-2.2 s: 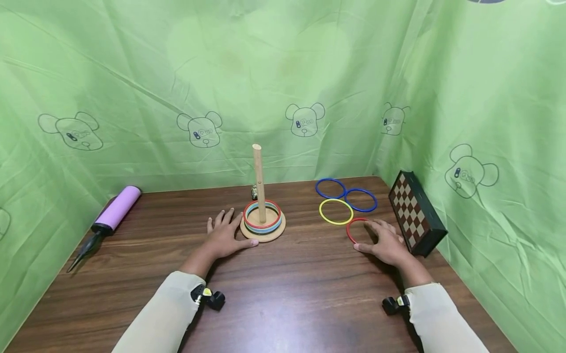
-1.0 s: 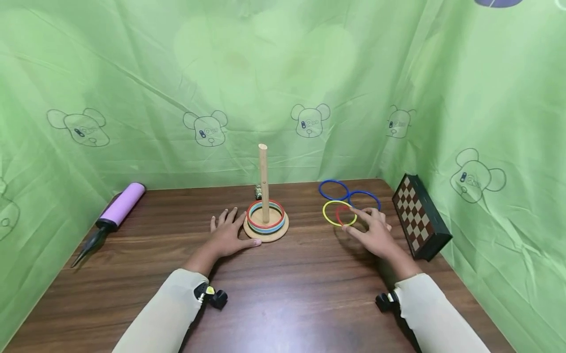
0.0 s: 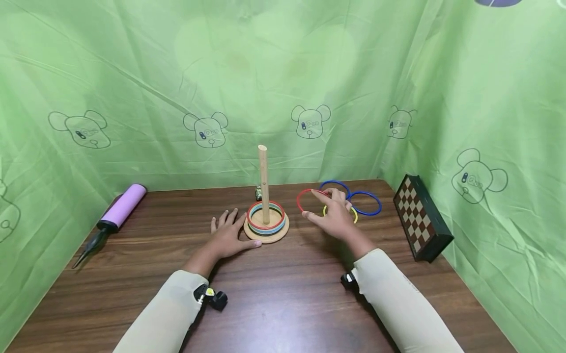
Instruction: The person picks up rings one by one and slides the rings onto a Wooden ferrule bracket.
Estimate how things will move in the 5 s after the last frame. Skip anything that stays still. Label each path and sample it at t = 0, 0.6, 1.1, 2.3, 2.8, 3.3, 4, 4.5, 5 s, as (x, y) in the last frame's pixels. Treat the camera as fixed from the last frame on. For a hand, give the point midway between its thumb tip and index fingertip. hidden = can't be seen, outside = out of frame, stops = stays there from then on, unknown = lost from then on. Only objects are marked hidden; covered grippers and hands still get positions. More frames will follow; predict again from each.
red plastic ring: (313, 202) (302, 186) (300, 161) (267, 163) (264, 188) (264, 203) (264, 211) stops
right hand: (306, 202) (295, 183) (293, 157) (259, 161) (258, 186) (257, 201) (257, 211) stops

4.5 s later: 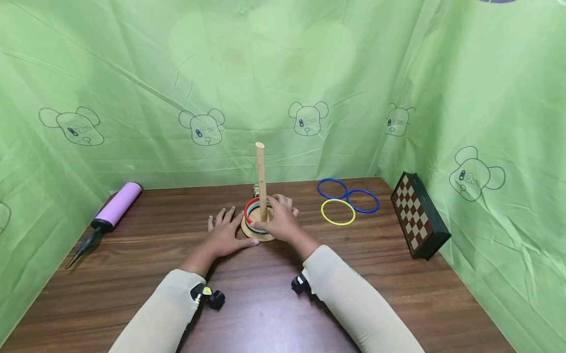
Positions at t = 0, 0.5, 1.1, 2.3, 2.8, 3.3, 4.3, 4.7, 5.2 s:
yellow plastic ring: (338, 212) (338, 212) (338, 212) (338, 212) (338, 212) (338, 212) (338, 213) (332, 210) (317, 201)
right hand: (255, 211) (255, 211) (255, 210) (311, 205) (326, 207) (332, 211) (331, 214) (327, 212) (311, 206)

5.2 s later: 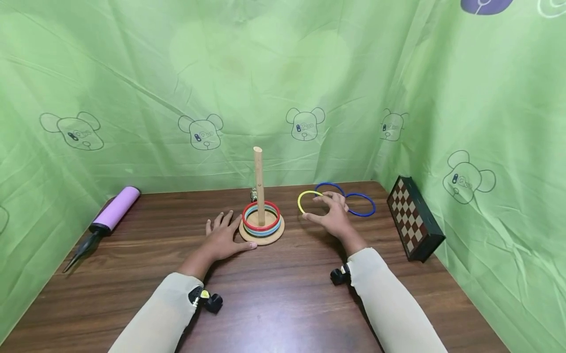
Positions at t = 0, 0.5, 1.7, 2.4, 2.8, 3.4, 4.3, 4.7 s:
yellow plastic ring: (314, 204) (303, 193) (284, 149) (260, 162) (258, 184) (257, 203) (260, 212) (261, 213)
right hand: (308, 209) (296, 198) (279, 151) (258, 160) (256, 182) (251, 203) (252, 217) (252, 216)

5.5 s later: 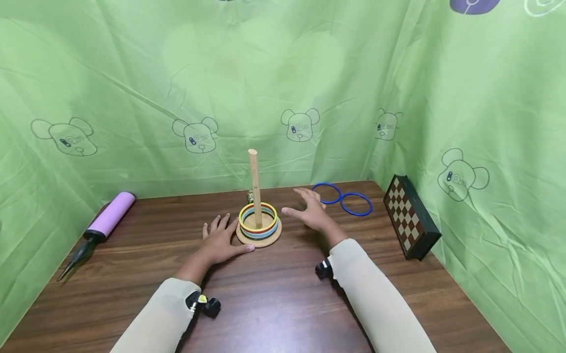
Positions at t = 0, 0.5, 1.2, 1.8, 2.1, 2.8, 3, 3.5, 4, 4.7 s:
blue plastic ring: (356, 204) (356, 204) (356, 205) (356, 205) (356, 205) (341, 193) (330, 189) (305, 179) (287, 154) (262, 161)
right hand: (287, 199) (316, 196) (345, 198) (350, 201) (351, 202) (336, 191) (324, 188) (300, 179) (281, 155) (257, 163)

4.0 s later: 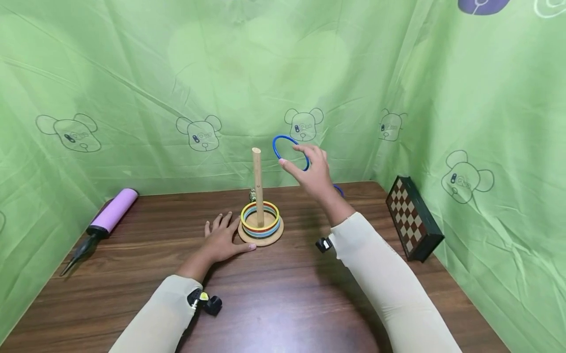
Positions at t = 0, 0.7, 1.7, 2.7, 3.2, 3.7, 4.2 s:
blue plastic ring: (291, 153) (266, 160) (258, 203) (260, 213) stops
right hand: (285, 154) (260, 162) (253, 207) (253, 216) (254, 216) (269, 204) (293, 196)

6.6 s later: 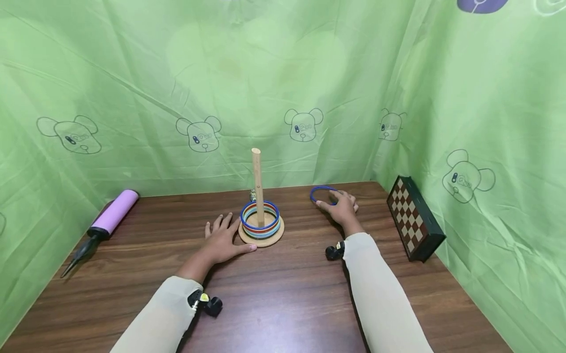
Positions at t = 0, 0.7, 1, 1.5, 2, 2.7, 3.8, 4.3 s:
blue plastic ring: (325, 195) (309, 186) (301, 178) (291, 167) (280, 149) (263, 175) (260, 211) (260, 213)
right hand: (323, 197) (309, 187) (301, 179) (291, 169) (281, 151) (265, 175) (261, 212) (260, 214)

